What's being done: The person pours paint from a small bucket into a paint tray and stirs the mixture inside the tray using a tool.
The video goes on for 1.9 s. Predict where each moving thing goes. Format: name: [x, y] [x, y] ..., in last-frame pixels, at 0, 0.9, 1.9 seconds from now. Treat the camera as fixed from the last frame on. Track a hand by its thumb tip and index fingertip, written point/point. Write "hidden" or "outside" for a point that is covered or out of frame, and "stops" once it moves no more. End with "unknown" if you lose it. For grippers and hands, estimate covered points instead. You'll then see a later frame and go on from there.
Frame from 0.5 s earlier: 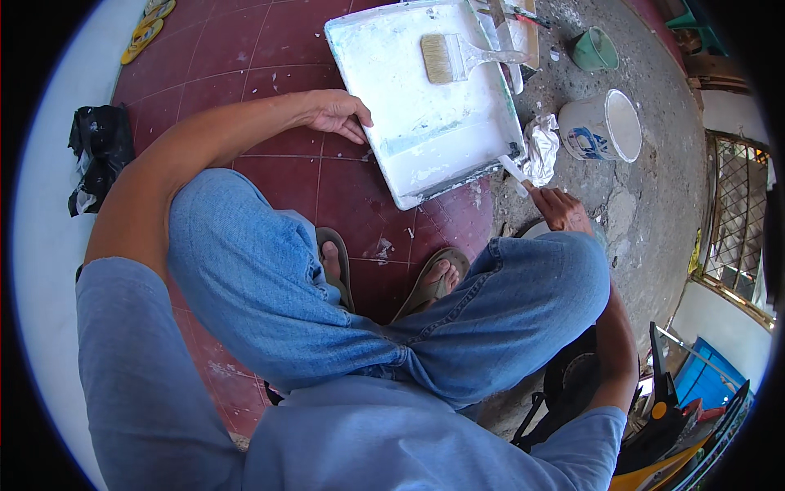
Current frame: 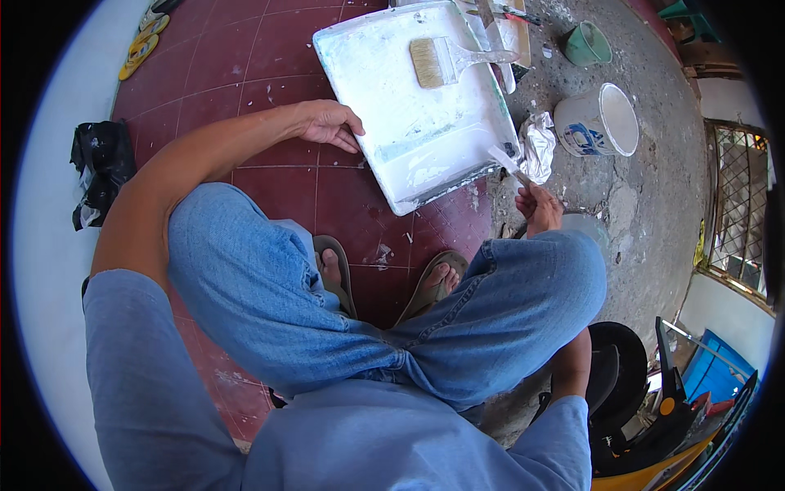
white paint tray with a wide brush: [415, 104] [388, 104] [382, 74]
small paint-coated stirring tool: [512, 168] [543, 80] hidden
left hand: [363, 130]/[368, 129] [331, 147]/[347, 136] [281, 122]/[314, 102]
right hand: [534, 184]/[528, 184] [560, 91]/[552, 90] [533, 263]/[529, 276]

